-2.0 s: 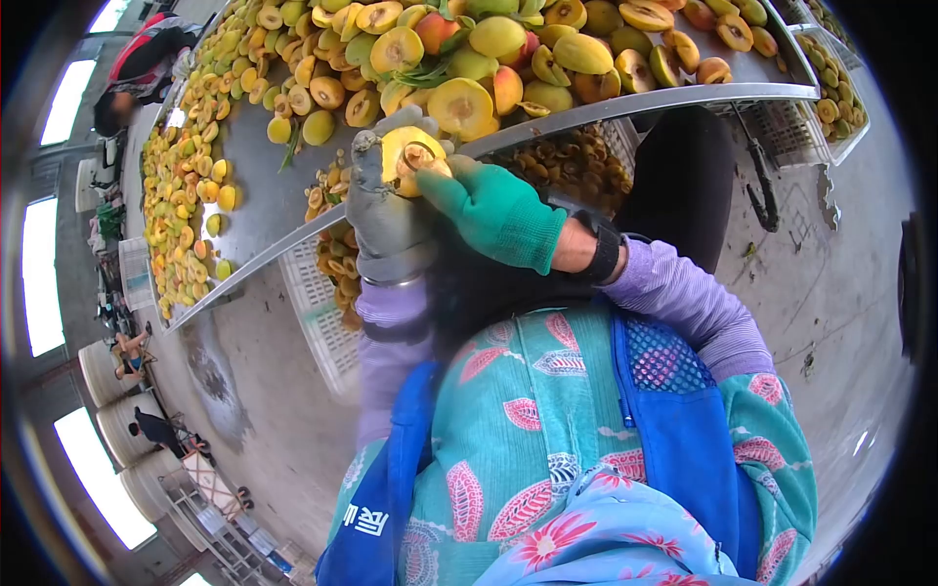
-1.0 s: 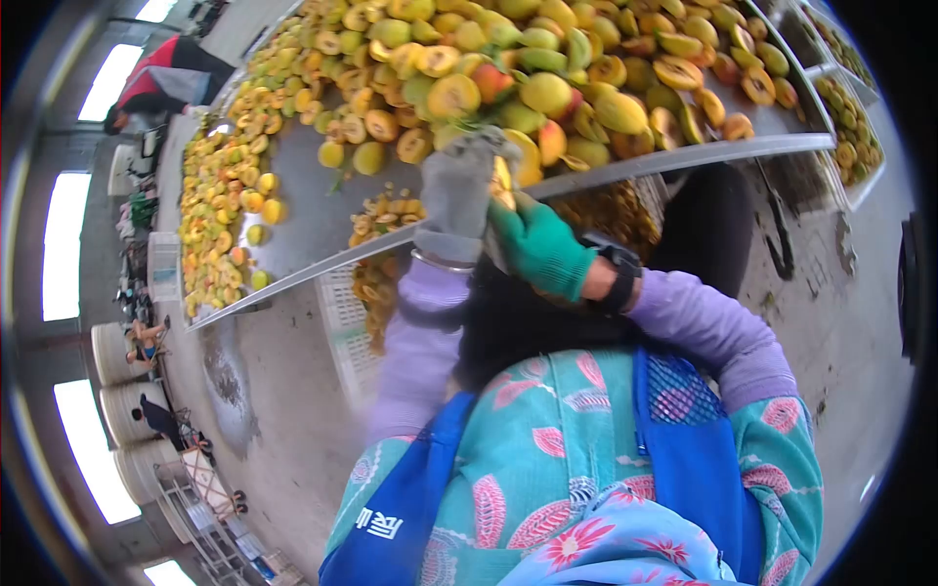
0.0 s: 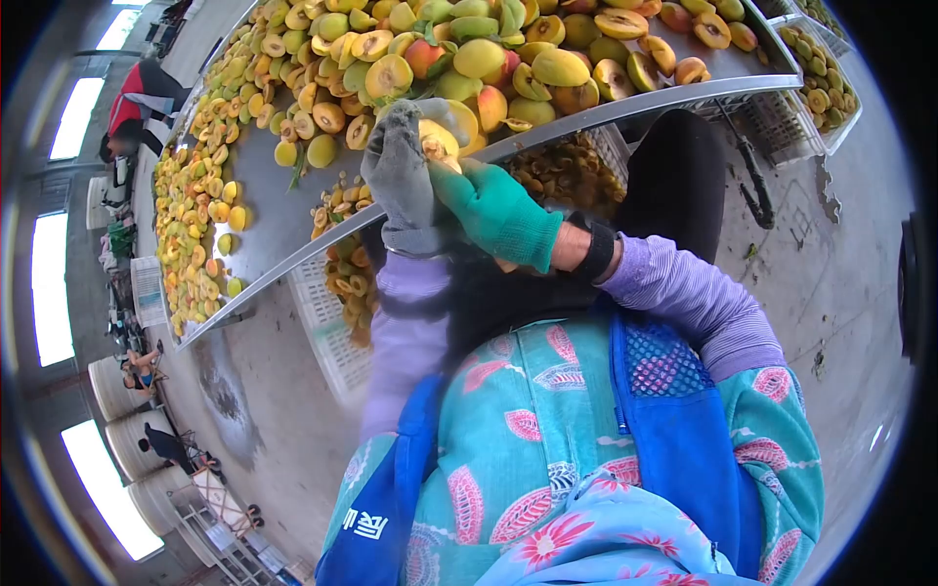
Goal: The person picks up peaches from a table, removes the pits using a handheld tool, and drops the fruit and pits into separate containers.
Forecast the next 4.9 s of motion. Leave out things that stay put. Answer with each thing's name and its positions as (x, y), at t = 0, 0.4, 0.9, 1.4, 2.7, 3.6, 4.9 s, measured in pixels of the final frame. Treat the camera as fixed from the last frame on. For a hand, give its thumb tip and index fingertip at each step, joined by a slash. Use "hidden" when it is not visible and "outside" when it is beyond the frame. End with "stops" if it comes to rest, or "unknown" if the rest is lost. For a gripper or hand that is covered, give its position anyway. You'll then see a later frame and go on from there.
wooden-handled pitting tool: (457, 176) (458, 172) hidden hidden (481, 119) (469, 184) (410, 174)
yellow peach half: (437, 144) (447, 123) (469, 120) (480, 82) (467, 88) (451, 116) (366, 152)
left hand: (394, 109)/(433, 104) (428, 92)/(448, 93) (446, 104)/(454, 91) (468, 44)/(483, 54) (433, 58)/(458, 61) (428, 75)/(466, 96) (321, 148)/(357, 121)
right hand: (431, 171)/(443, 194) (438, 147)/(438, 190) (446, 178)/(442, 167) (468, 92)/(474, 113) (457, 123)/(484, 133) (442, 124)/(442, 174) (402, 187)/(419, 178)

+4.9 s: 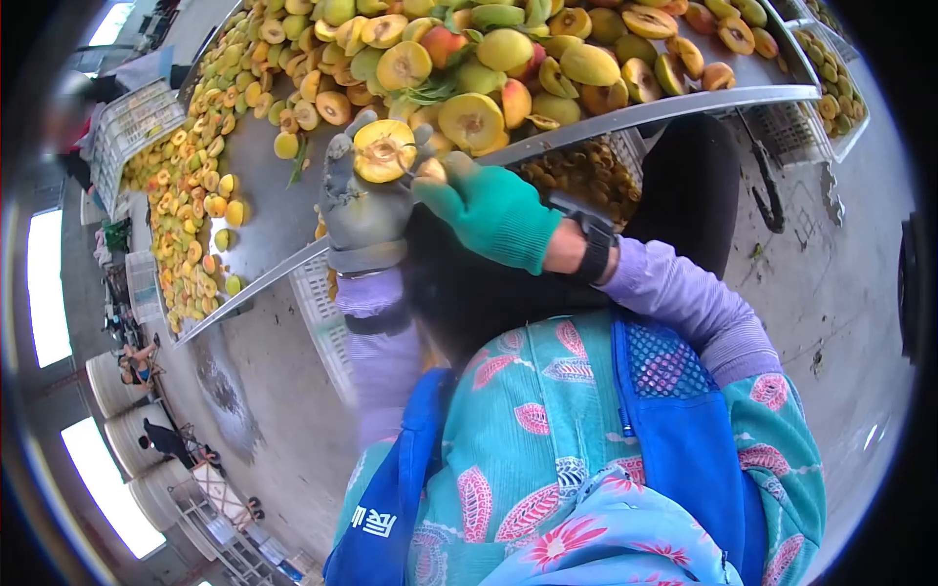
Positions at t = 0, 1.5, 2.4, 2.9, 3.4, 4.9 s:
wooden-handled pitting tool: (432, 174) (490, 221) (492, 219) (508, 234) (446, 173) (488, 156)
yellow peach half: (384, 149) (460, 135) (464, 144) hidden hidden hidden
yellow peach half: (372, 123) (372, 123) (372, 123) (384, 140) (397, 161) (458, 151)
left hand: (334, 145)/(373, 114) (439, 92)/(452, 104) (423, 104)/(479, 112) (374, 126)/(363, 106) (416, 154)/(399, 124) (419, 126)/(445, 99)
right hand: (426, 189)/(441, 178) (452, 158)/(451, 197) (461, 156)/(468, 208) (473, 191)/(481, 229) (434, 187)/(450, 181) (480, 160)/(480, 172)

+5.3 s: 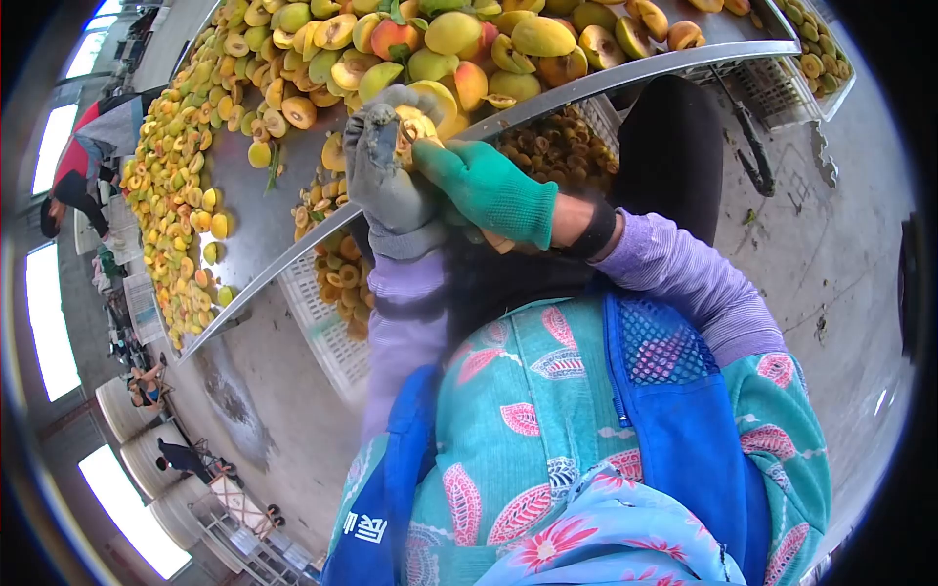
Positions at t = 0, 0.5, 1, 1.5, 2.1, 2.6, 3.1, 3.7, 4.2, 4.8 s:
wooden-handled pitting tool: (451, 179) (452, 205) (456, 185) (460, 170) (393, 246) (471, 212) (418, 169) (428, 167) (457, 189) (447, 215)
yellow peach half: (413, 136) (421, 120) (419, 89) (370, 148) (321, 222) hidden hidden hidden hidden hidden
yellow peach half: (336, 152) (336, 152) (336, 152) (336, 152) (336, 152) (340, 143) (387, 151) (412, 153) (447, 116) (395, 153)
left hand: (391, 120)/(403, 94) (409, 85)/(423, 96) (397, 58)/(418, 63) (409, 65)/(435, 85) (274, 196)/(300, 181) (349, 144)/(337, 125) (374, 142)/(369, 123) (411, 137)/(399, 119) (427, 83)/(451, 99) (402, 100)/(419, 103)
right hand: (419, 148)/(423, 186) (415, 128)/(412, 184) (409, 99)/(409, 160) (420, 103)/(418, 148) (363, 203)/(380, 254) (429, 173)/(445, 202) (408, 187)/(422, 179) (414, 175)/(422, 183) (425, 123)/(418, 167) (403, 139)/(395, 191)

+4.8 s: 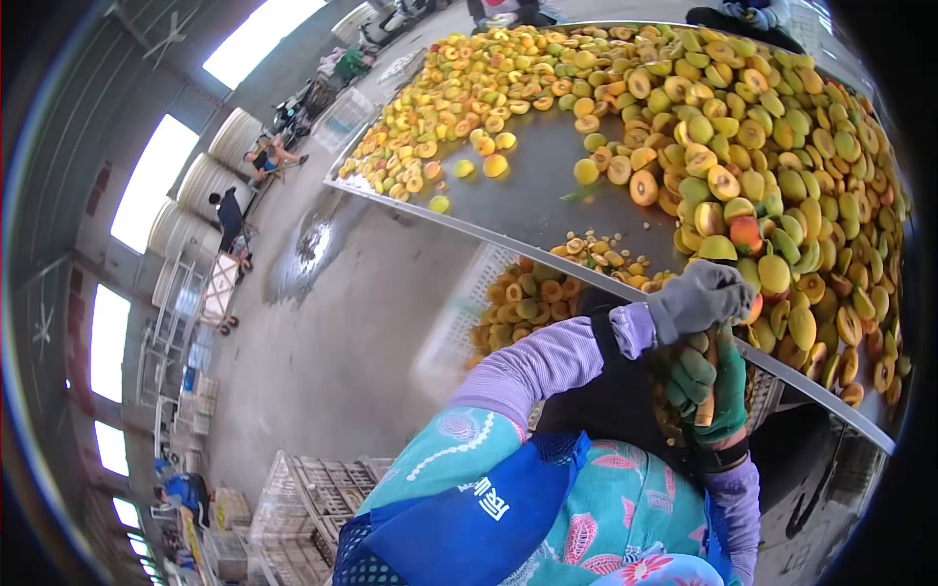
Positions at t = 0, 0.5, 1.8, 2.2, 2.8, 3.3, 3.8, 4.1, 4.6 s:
wooden-handled pitting tool: (708, 381) (684, 380) (718, 385) (722, 308) (706, 325) (690, 374) (711, 368) (737, 401) (725, 337)
yellow peach half: (719, 321) (692, 314) hidden hidden hidden hidden hidden hidden hidden
yellow-green peach half: (715, 249) (715, 249) (723, 247) (705, 273) (702, 296) (713, 302) (710, 298) (571, 288) hidden
large yellow peach half: (744, 278) (744, 278) (744, 278) (744, 278) (744, 278) (744, 278) (744, 278) (744, 278) (727, 306)
left hand: (743, 298)/(743, 307) (680, 284)/(695, 289) (731, 257)/(734, 235) (713, 277)/(728, 261) (717, 282)/(723, 282) (736, 282)/(730, 302) (740, 285)/(741, 309) (604, 267)/(611, 259) (723, 307)/(730, 282)
right hand: (730, 321)/(705, 342) (698, 331)/(676, 364) (737, 341)/(717, 354) (716, 312)/(711, 324) (705, 327)/(692, 337) (719, 316)/(688, 339) (731, 320)/(709, 342) (756, 361)/(740, 385) (724, 337)/(713, 345)

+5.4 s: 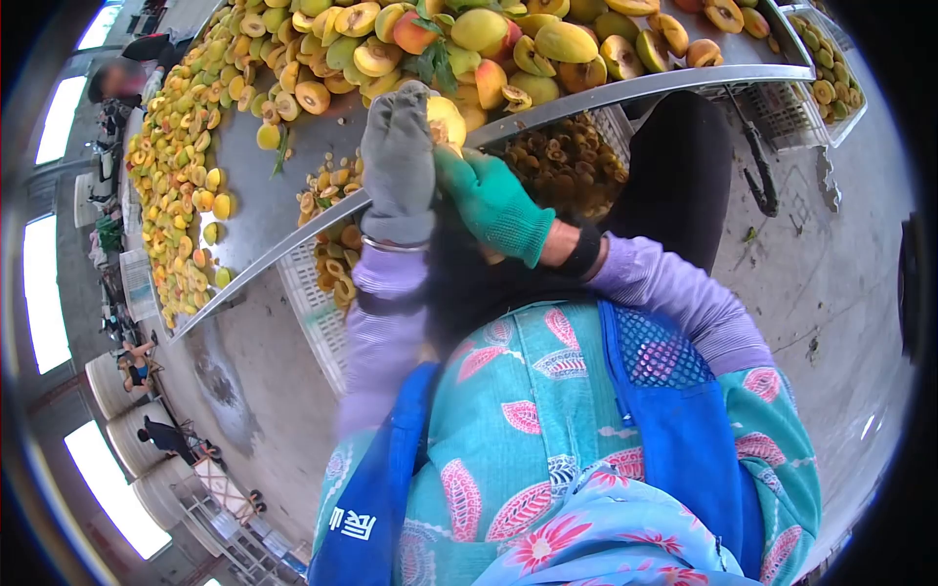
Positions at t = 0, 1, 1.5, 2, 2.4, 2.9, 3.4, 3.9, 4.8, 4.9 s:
wooden-handled pitting tool: (457, 164) (491, 204) (492, 196) (481, 180) (503, 213) (438, 147) (446, 147) (466, 150) (459, 196) (432, 248)
large yellow peach half: (444, 125) (465, 119) (466, 100) (442, 93) hidden hidden hidden hidden hidden hidden
yellow peach half: hidden hidden hidden hidden hidden (418, 133) (430, 123) (441, 136) (407, 127) (370, 179)
left hand: (410, 106)/(423, 96) (430, 85)/(441, 86) (427, 68)/(443, 68) (428, 60)/(470, 76) (356, 141)/(349, 130) (423, 140)/(409, 109) (396, 102)/(415, 96) (443, 125)/(446, 98) (369, 89)/(409, 95) (323, 142)/(368, 139)
right hand: (435, 155)/(434, 184) (453, 134)/(455, 180) (448, 123)/(437, 165) (462, 110)/(455, 161) (479, 160)/(476, 200) (427, 156)/(443, 156) (430, 142)/(434, 165) (456, 158)/(468, 155) (420, 140)/(425, 185) (387, 198)/(401, 250)

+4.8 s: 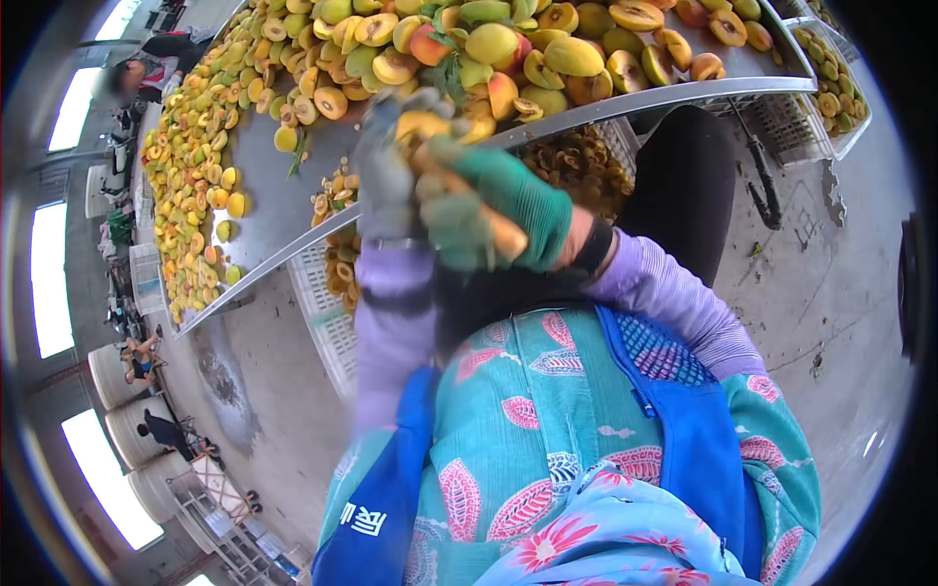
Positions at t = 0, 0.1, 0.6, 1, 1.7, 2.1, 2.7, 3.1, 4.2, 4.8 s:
wooden-handled pitting tool: (469, 198) (442, 245) (499, 205) (470, 116) (434, 161) (460, 204) (514, 217) (447, 139) (447, 243) (453, 143)
yellow peach half: (422, 132) (386, 180) hidden hidden hidden hidden hidden hidden hidden hidden
yellow peach half: hidden (394, 96) (394, 96) (394, 89) (421, 142) (456, 118) (330, 251) hidden hidden hidden
yellow peach half: hidden hidden hidden hidden (371, 115) (371, 115) (371, 115) (378, 116) (353, 200) hidden
yellow peach half: hidden (422, 104) (422, 104) (422, 104) (422, 104) (422, 104) (422, 104) (422, 104) (422, 104) (363, 122)
left hand: (388, 94)/(424, 102) (342, 142)/(385, 142) (320, 219)/(327, 216) (408, 91)/(386, 84) (393, 120)/(412, 113) (454, 78)/(456, 80) (318, 208)/(319, 210) (389, 120)/(377, 109) (311, 182)/(338, 160) (381, 125)/(386, 114)
right hand: (434, 144)/(437, 185) (401, 196)/(413, 245) (470, 159)/(465, 199) (459, 118)/(465, 140) (418, 179)/(431, 177) (436, 134)/(432, 184) (486, 171)/(476, 196) (434, 143)/(449, 158) (410, 199)/(423, 247) (440, 144)/(444, 173)

